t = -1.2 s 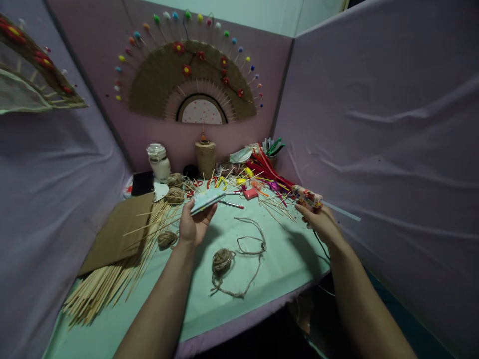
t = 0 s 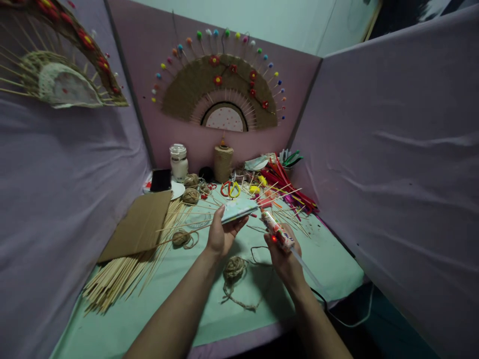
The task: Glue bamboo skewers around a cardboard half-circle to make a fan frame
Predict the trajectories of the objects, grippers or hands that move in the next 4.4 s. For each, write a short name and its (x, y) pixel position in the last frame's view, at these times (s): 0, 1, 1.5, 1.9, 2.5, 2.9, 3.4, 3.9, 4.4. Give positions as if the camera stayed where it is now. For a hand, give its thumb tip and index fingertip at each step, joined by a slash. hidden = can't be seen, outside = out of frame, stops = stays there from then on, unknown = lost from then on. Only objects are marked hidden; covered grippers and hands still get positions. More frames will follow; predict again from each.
patterned hot glue gun: (278, 232) (273, 230) (271, 231) (269, 231) (264, 233) (260, 236) (251, 239) (246, 243) (246, 243)
left hand: (224, 205)/(234, 204) (222, 204)/(235, 203) (223, 204)/(235, 202) (224, 205)/(236, 203) (224, 205)/(236, 204) (224, 205)/(240, 204) (222, 205)/(240, 205) (218, 205)/(242, 206) (211, 206)/(239, 206)
right hand: (267, 233)/(269, 236) (264, 232)/(264, 232) (262, 233)/(262, 234) (261, 233)/(265, 241) (256, 237)/(261, 245) (252, 239)/(259, 249) (245, 243)/(253, 253) (240, 246)/(249, 256) (242, 246)/(249, 256)

